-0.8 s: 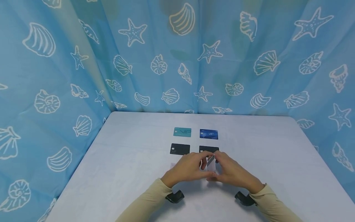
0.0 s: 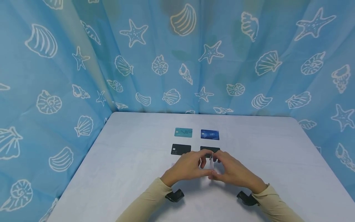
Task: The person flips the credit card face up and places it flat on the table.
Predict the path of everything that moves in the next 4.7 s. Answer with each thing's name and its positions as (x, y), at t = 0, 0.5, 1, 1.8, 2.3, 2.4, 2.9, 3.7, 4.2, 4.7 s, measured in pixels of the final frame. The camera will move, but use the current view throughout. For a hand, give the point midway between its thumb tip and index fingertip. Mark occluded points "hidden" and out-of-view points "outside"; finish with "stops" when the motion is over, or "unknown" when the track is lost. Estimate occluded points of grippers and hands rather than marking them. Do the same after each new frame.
pink floral credit card: (212, 165) (211, 163) (211, 161) (213, 158) (212, 159) (212, 160) (213, 161) (213, 164) (213, 166) (213, 169)
left hand: (215, 162) (215, 158) (212, 155) (209, 154) (208, 155) (208, 156) (208, 157) (207, 161) (207, 164) (206, 166)
right hand: (210, 165) (213, 166) (215, 165) (219, 161) (220, 162) (220, 162) (220, 164) (221, 166) (221, 168) (220, 170)

